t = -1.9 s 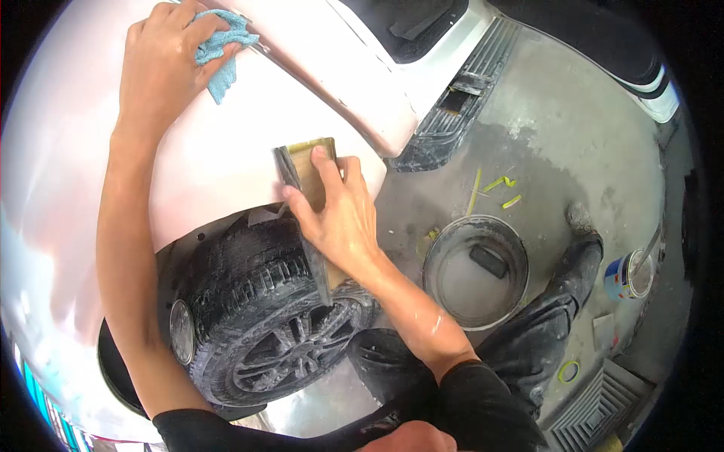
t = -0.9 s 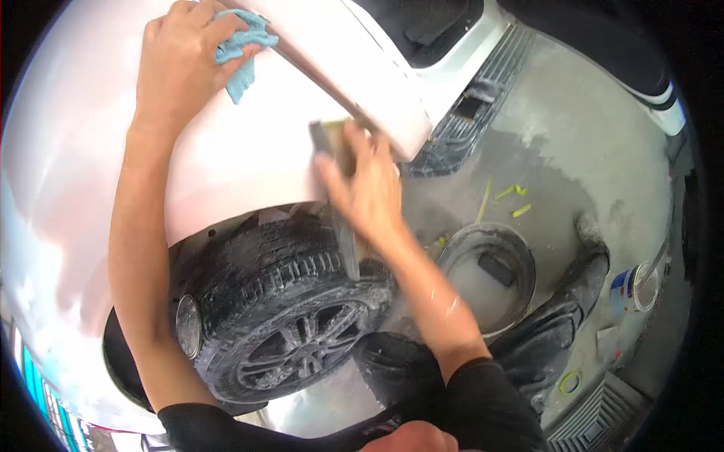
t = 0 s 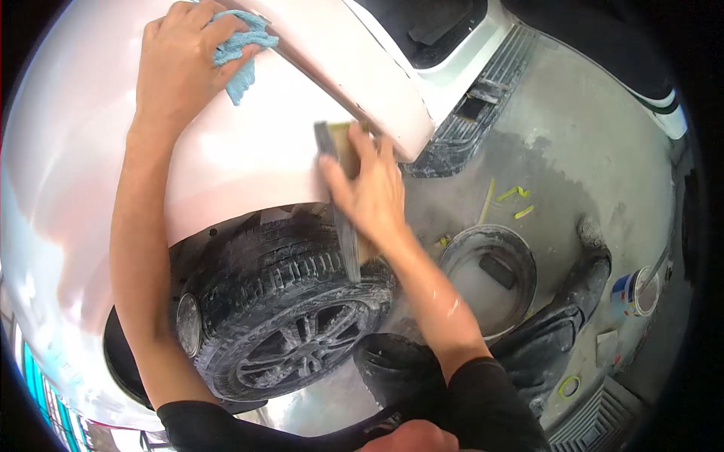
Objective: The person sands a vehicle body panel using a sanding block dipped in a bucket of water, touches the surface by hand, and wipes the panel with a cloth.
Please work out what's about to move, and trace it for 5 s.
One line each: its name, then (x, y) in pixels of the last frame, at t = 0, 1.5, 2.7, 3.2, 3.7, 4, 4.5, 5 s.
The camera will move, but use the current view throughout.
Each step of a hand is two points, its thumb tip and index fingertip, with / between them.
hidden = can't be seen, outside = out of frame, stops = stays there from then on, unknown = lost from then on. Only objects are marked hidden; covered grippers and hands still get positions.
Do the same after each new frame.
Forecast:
yellow sanding block with sandpaper: (345, 183) (362, 147) (341, 141) (336, 162) (321, 167) (329, 172) (358, 186) (357, 192)
light blue cloth: (241, 47) (243, 46) (242, 54) (241, 52) (241, 55) (239, 57) (238, 68) (245, 48)
right hand: (325, 168)/(354, 134) (354, 169)/(357, 118) (327, 163)/(331, 111) (326, 186)/(326, 134) (315, 195)/(300, 146) (318, 197)/(301, 147) (349, 212)/(345, 164) (343, 212)/(358, 166)

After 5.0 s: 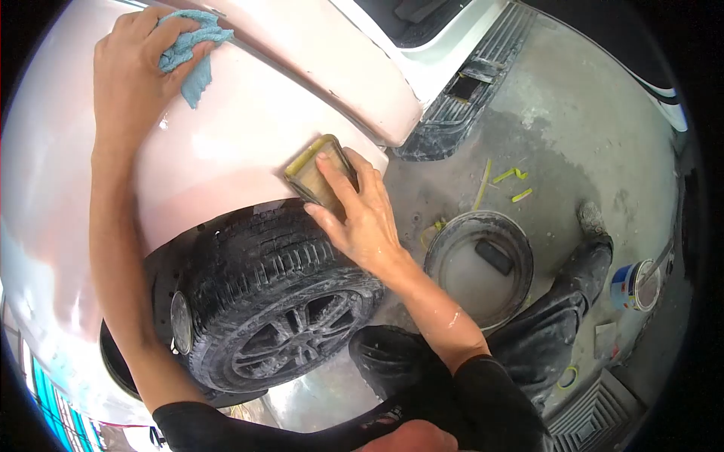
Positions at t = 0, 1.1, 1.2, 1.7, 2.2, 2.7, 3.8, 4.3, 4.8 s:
yellow sanding block with sandpaper: (330, 186) (336, 171) (358, 206) (489, 290) (506, 298) (539, 246) (322, 184) (276, 170) (289, 159)
light blue cloth: (193, 49) (195, 55) (194, 53) (341, 154) (478, 279) hidden hidden hidden hidden
left hand: (199, 39)/(193, 21) (198, 45)/(194, 26) (201, 44)/(199, 25) (378, 168)/(376, 158) (471, 287)/(479, 274) (477, 304)/(477, 293) unknown
right hand: (316, 208)/(329, 158) (317, 160)/(344, 124) (338, 165)/(363, 135) (502, 250)/(498, 233) (518, 245)/(494, 259) (550, 201)/(526, 218) (297, 183)/(340, 164) (238, 174)/(302, 149) (261, 172)/(311, 135)

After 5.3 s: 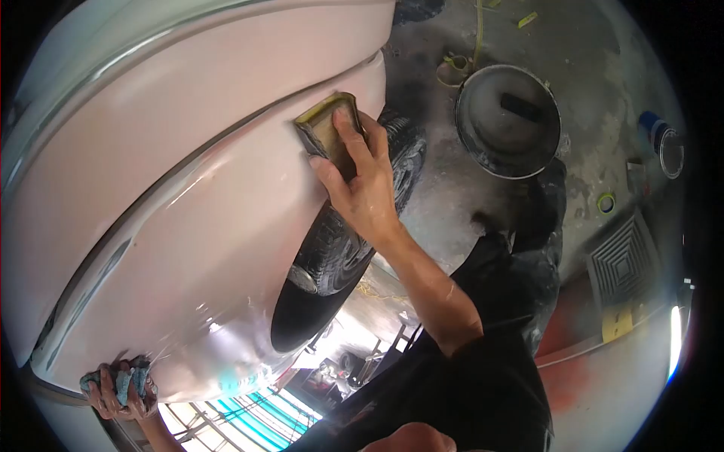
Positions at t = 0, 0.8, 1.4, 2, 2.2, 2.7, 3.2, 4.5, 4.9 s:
yellow sanding block with sandpaper: (337, 141) (357, 129) (352, 126) (345, 130) (354, 122) (338, 161) (372, 111) (361, 125) (360, 123)
right hand: (314, 173)/(338, 117) (332, 146)/(357, 100) (330, 137)/(359, 96) (315, 147)/(345, 99) (325, 141)/(353, 96) (322, 167)/(347, 120) (355, 129)/(386, 88) (340, 147)/(357, 101) (331, 136)/(355, 95)

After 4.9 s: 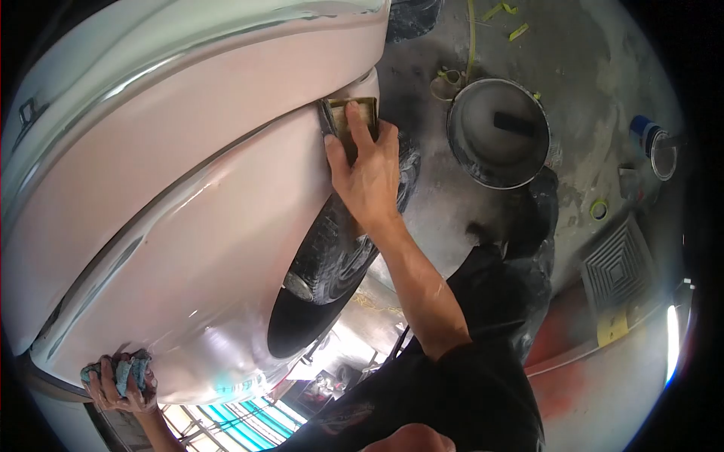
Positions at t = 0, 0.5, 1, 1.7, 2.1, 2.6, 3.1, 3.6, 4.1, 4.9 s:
yellow sanding block with sandpaper: (352, 138) (341, 140) (334, 148) (341, 159) (354, 126) (349, 136) (330, 163) (352, 127) (423, 197) (518, 124)
light blue cloth: (119, 372) (118, 372) (119, 371) (120, 372) (120, 371) (119, 371) (119, 372) (120, 372) (119, 369) (468, 100)
right hand: (326, 150)/(348, 112) (318, 157)/(339, 116) (319, 159)/(337, 117) (328, 173)/(342, 128) (334, 147)/(351, 101) (331, 150)/(350, 110) (318, 179)/(331, 132) (334, 157)/(349, 114) (425, 151)/(421, 141) (547, 93)/(513, 79)

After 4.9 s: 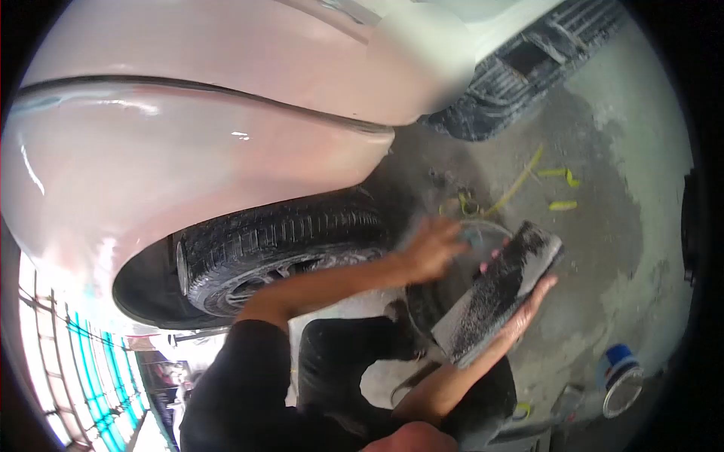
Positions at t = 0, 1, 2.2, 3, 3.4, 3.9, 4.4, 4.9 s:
yellow sanding block with sandpaper: (498, 294) (497, 286) (282, 207) (268, 174) (283, 184) (280, 178) (334, 211) (266, 172)
left hand: (449, 264)/(466, 251) (446, 282)/(459, 262) (51, 173)/(39, 162) stops
right hand: (556, 278)/(528, 242) (559, 268)/(534, 222) (254, 219)/(260, 176) (250, 191)/(245, 138) (255, 192)/(251, 139) (250, 189)/(243, 141) (297, 219)/(307, 167) (251, 192)/(244, 140)

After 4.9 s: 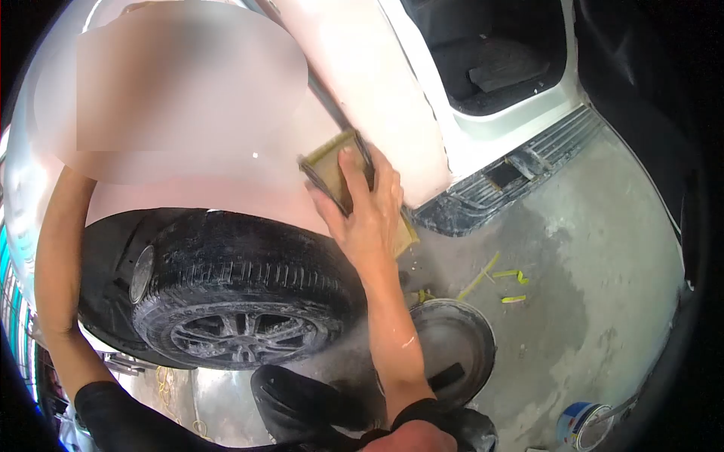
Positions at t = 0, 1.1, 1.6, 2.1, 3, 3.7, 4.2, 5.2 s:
yellow sanding block with sandpaper: (351, 189) (377, 228) (358, 197) (362, 198) (359, 199) (401, 263) (438, 280) (412, 290)
light blue cloth: hidden hidden hidden hidden hidden hidden (343, 265) (384, 364)
left hand: (183, 44)/(199, 21) (189, 45)/(199, 23) (181, 44)/(197, 21) (184, 43)/(200, 19) (188, 44)/(202, 20) (230, 81)/(255, 48) (378, 290)/(384, 278) (381, 366)/(387, 358)
right hand: (323, 202)/(352, 158) (344, 229)/(373, 191) (324, 203)/(353, 158) (322, 200)/(348, 160) (322, 199)/(349, 157) (383, 252)/(415, 234) (430, 257)/(458, 245) (400, 273)/(431, 239)

